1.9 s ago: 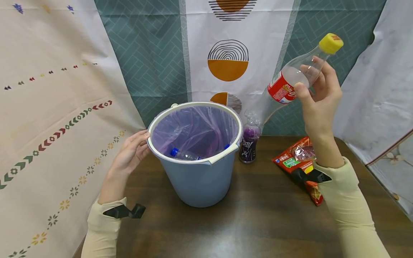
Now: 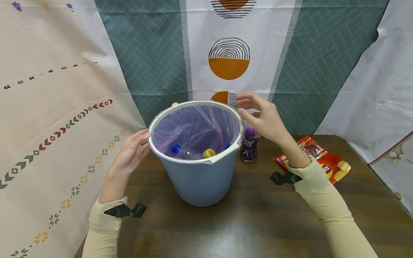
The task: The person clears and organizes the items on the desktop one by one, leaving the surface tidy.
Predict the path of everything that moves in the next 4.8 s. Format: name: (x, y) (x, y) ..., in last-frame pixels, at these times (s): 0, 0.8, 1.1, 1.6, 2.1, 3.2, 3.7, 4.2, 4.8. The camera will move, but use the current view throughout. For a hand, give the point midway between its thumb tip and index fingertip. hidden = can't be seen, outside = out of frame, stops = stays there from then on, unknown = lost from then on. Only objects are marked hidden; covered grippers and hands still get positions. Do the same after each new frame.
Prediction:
purple drink bottle with white cap: (250, 141) (250, 141) (250, 141) (250, 141) (250, 141) (252, 140) (254, 138) (257, 134) (256, 131)
right hand: (236, 105) (263, 108) (264, 115) (259, 125) (255, 130) (254, 133) (256, 130) (259, 126) (258, 123)

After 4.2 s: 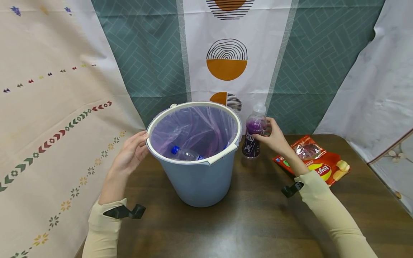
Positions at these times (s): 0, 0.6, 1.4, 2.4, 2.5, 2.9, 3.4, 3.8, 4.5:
purple drink bottle with white cap: (254, 134) (254, 131) (257, 122) (270, 97) (272, 92) (275, 84) (264, 81) (234, 99) (181, 136)
right hand: (257, 126) (256, 123) (260, 114) (276, 90) (279, 86) (283, 76) (271, 74) (240, 92) (215, 104)

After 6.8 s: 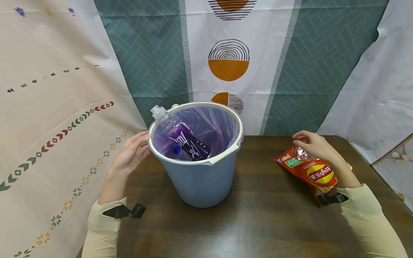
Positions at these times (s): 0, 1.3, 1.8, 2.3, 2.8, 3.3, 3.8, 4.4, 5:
red Lay's chip bag: (312, 166) hidden hidden (306, 168) (297, 167) (292, 158) (290, 148) (290, 135) (288, 122)

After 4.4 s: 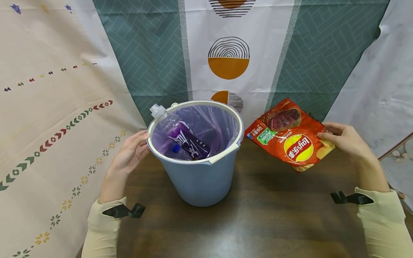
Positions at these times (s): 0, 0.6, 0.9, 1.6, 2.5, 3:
red Lay's chip bag: (291, 135) (290, 121) (291, 116) (293, 98) (249, 79) (220, 78)
right hand: (316, 131) (318, 116) (322, 108) (326, 90) (285, 67) (256, 67)

